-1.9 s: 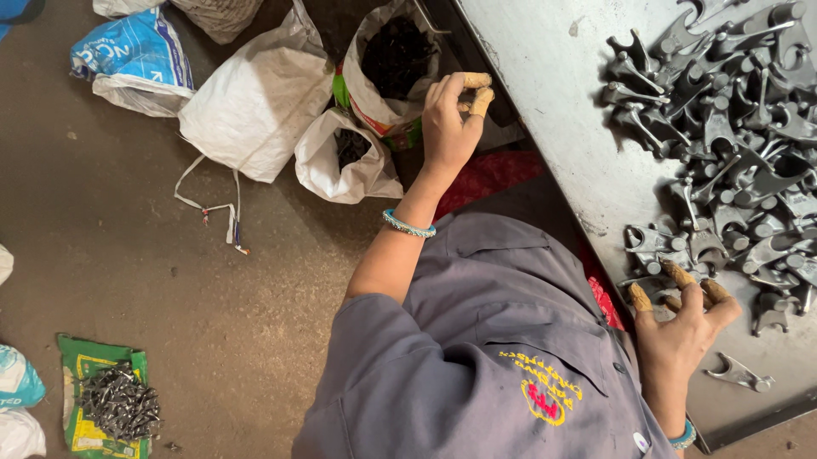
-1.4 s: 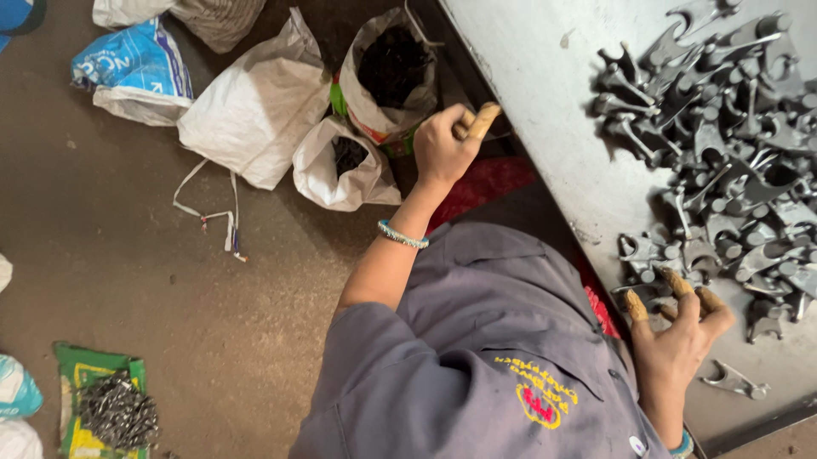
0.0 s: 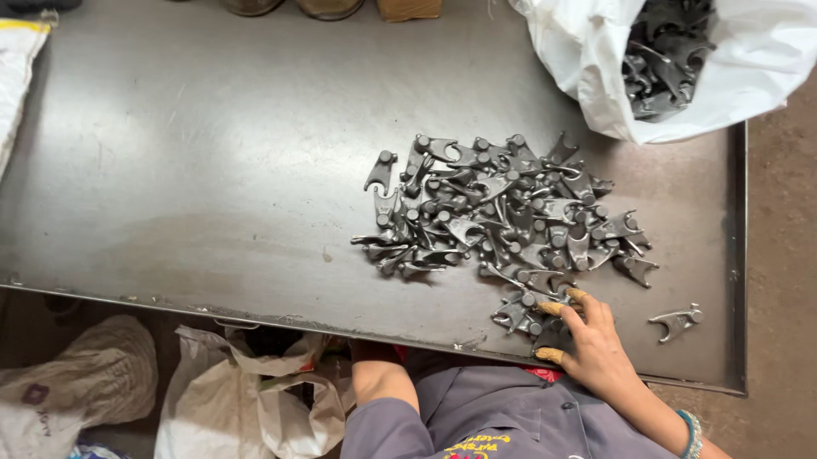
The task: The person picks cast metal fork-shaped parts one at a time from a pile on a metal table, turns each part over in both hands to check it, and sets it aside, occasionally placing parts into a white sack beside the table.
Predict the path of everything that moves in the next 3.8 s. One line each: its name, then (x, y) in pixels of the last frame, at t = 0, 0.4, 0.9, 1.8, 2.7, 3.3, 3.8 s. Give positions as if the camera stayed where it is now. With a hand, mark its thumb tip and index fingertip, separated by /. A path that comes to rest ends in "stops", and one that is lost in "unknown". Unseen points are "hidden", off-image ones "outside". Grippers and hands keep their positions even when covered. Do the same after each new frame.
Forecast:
grey cast metal fork: (553, 337) (553, 337) (553, 337) (562, 346) (562, 320) (277, 367) (232, 352)
left hand: (347, 245)/(365, 234) (324, 341)/(330, 331) (392, 290)/(404, 279) (407, 284)/(419, 276) (573, 342)/(565, 325) (280, 359)/(269, 370) (258, 324)/(245, 324)
right hand: (541, 353)/(553, 304) (554, 360)/(562, 312) (569, 363)/(576, 313) (594, 358)/(589, 321) (586, 348)/(580, 309) (589, 328)/(586, 320) (586, 331)/(609, 314)

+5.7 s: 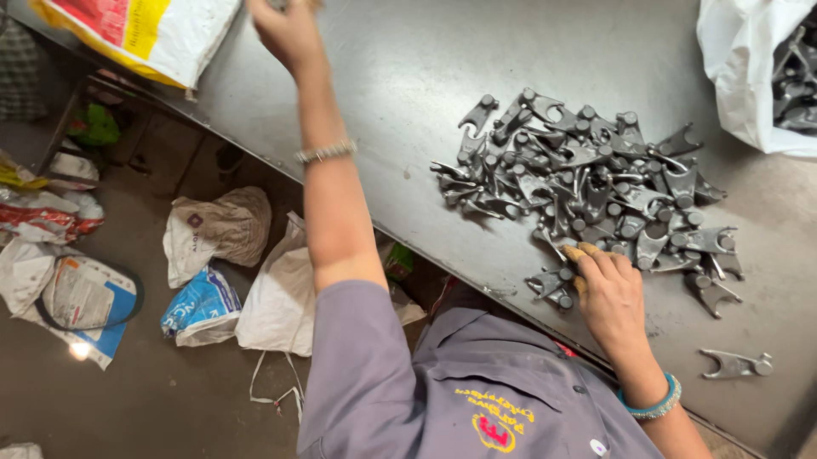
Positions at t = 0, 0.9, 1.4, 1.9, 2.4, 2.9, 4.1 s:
grey cast metal fork: hidden (635, 309) (638, 300) (607, 297) (543, 278) (548, 290) hidden
grey cast metal fork: hidden hidden hidden hidden (610, 283) (617, 297) (628, 303)
left hand: outside (609, 314)/(615, 280) (611, 293)/(616, 289) (583, 269)/(604, 264) (544, 253)/(545, 247) (548, 312)/(539, 273) (581, 263)/(602, 286)
right hand: (582, 278)/(576, 253) (667, 323)/(680, 293) (662, 315)/(651, 297) (616, 326)/(631, 296) (600, 284)/(615, 266) (600, 312)/(640, 291) (648, 321)/(657, 306)

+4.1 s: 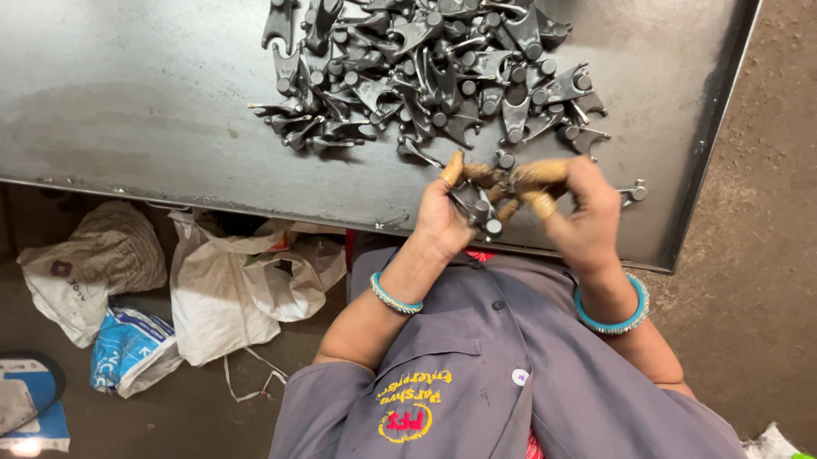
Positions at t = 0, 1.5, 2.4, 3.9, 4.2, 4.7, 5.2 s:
bunch of cast metal forks: (475, 210) (489, 198) (478, 213) (471, 209) (472, 206) (476, 209) (482, 208)
grey cast metal fork: hidden (536, 175) (557, 175) hidden hidden hidden hidden
grey cast metal fork: hidden hidden hidden (533, 177) (545, 180) (552, 183) hidden
left hand: (451, 154)/(477, 170) (480, 155)/(507, 145) (464, 185)/(503, 176) (459, 179)/(497, 183) (458, 177)/(498, 180) (464, 174)/(507, 179) (463, 177)/(508, 179)
right hand: (522, 191)/(524, 174) (568, 167)/(562, 155) (549, 192)/(587, 170) (534, 190)/(554, 157) (543, 193)/(562, 171) (574, 189)/(562, 179) (569, 159)/(568, 144)

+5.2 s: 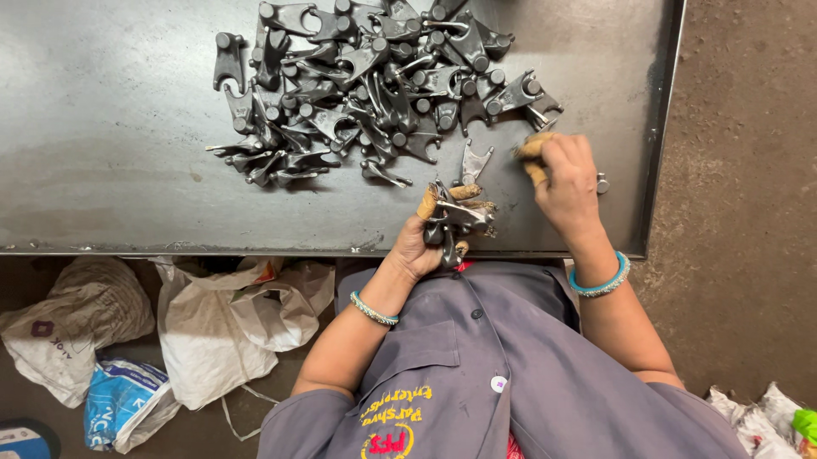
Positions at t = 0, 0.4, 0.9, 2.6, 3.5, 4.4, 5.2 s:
bunch of cast metal forks: (453, 222) (449, 222) (450, 222) outside hidden hidden hidden
grey cast metal fork: (474, 163) (474, 163) (474, 163) (474, 163) (478, 175) (487, 188) (447, 218)
grey cast metal fork: (534, 150) (501, 178) (505, 174) hidden hidden hidden hidden
grey cast metal fork: hidden hidden hidden (521, 124) (523, 162) (504, 148) (520, 154)
left hand: (430, 194)/(475, 190) (425, 193)/(469, 191) (421, 192)/(469, 190) outside (474, 192)/(468, 166) (454, 174)/(489, 172) (412, 169)/(460, 182)
right hand: (529, 165)/(525, 151) (520, 204)/(533, 175) (499, 189)/(527, 166) (499, 153)/(519, 142) (521, 180)/(547, 158) (519, 193)/(519, 182) (530, 161)/(537, 144)

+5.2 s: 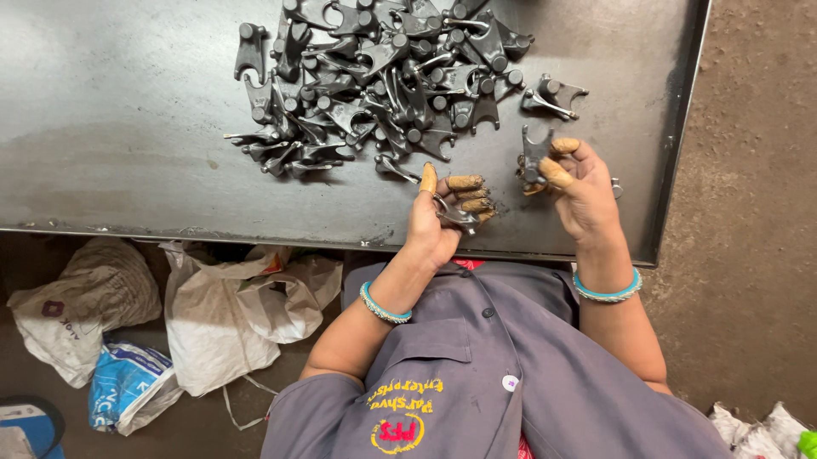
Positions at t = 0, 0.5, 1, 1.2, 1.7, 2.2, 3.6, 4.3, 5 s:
grey cast metal fork: (534, 156) (490, 174) hidden hidden hidden hidden hidden hidden hidden
bunch of cast metal forks: hidden (461, 216) (357, 231) (371, 224) (426, 218) (457, 219) (458, 224) (468, 228) (458, 229)
grey cast metal fork: (484, 110) (484, 110) (491, 124) (512, 161) (531, 181) (487, 194) hidden hidden hidden
grey cast metal fork: (396, 167) (396, 167) (396, 167) (396, 167) (452, 176) hidden hidden hidden hidden
grey cast metal fork: hidden hidden hidden hidden hidden hidden (532, 180) (503, 190) hidden
grey cast metal fork: hidden hidden hidden hidden (434, 149) (475, 161) (475, 161) (475, 161) (495, 165)
left hand: (425, 167)/(472, 181) (441, 170)/(479, 174) (349, 199)/(353, 178) (363, 195)/(365, 163) (430, 183)/(435, 161) (452, 175)/(485, 177) (460, 186)/(475, 167) (464, 185)/(495, 182) (437, 191)/(473, 198)
right hand: (544, 163)/(551, 147) (498, 175)/(500, 154) (473, 151)/(487, 113) (492, 174)/(505, 150) (551, 180)/(548, 151) (512, 194)/(514, 178) (537, 188)/(561, 166) (527, 183)/(525, 171) (493, 181)/(518, 152)

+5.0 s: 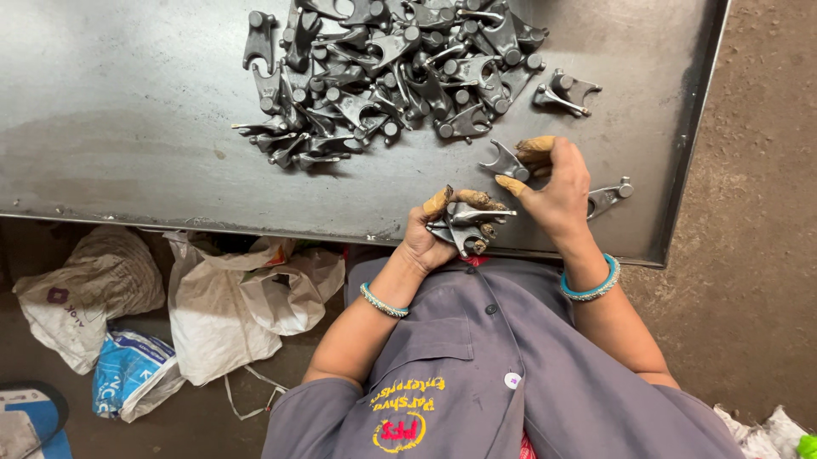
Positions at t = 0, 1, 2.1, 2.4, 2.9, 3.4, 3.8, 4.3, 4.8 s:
grey cast metal fork: (506, 162) (492, 202) hidden hidden hidden hidden hidden hidden hidden
grey cast metal fork: hidden hidden (520, 151) (521, 157) (410, 192) (234, 303) hidden hidden hidden
cluster of cast metal forks: (287, 144) (287, 144) (287, 144) (287, 144) (287, 144) (287, 144) (287, 144) (276, 149) (394, 174)
right hand: (502, 178)/(527, 149) (507, 178)/(511, 168) (522, 171)/(532, 159) (513, 172)/(534, 152) (418, 210)/(424, 162) (440, 157)/(445, 114) (439, 169)/(432, 118) (394, 162)/(381, 121) (449, 186)/(465, 166)

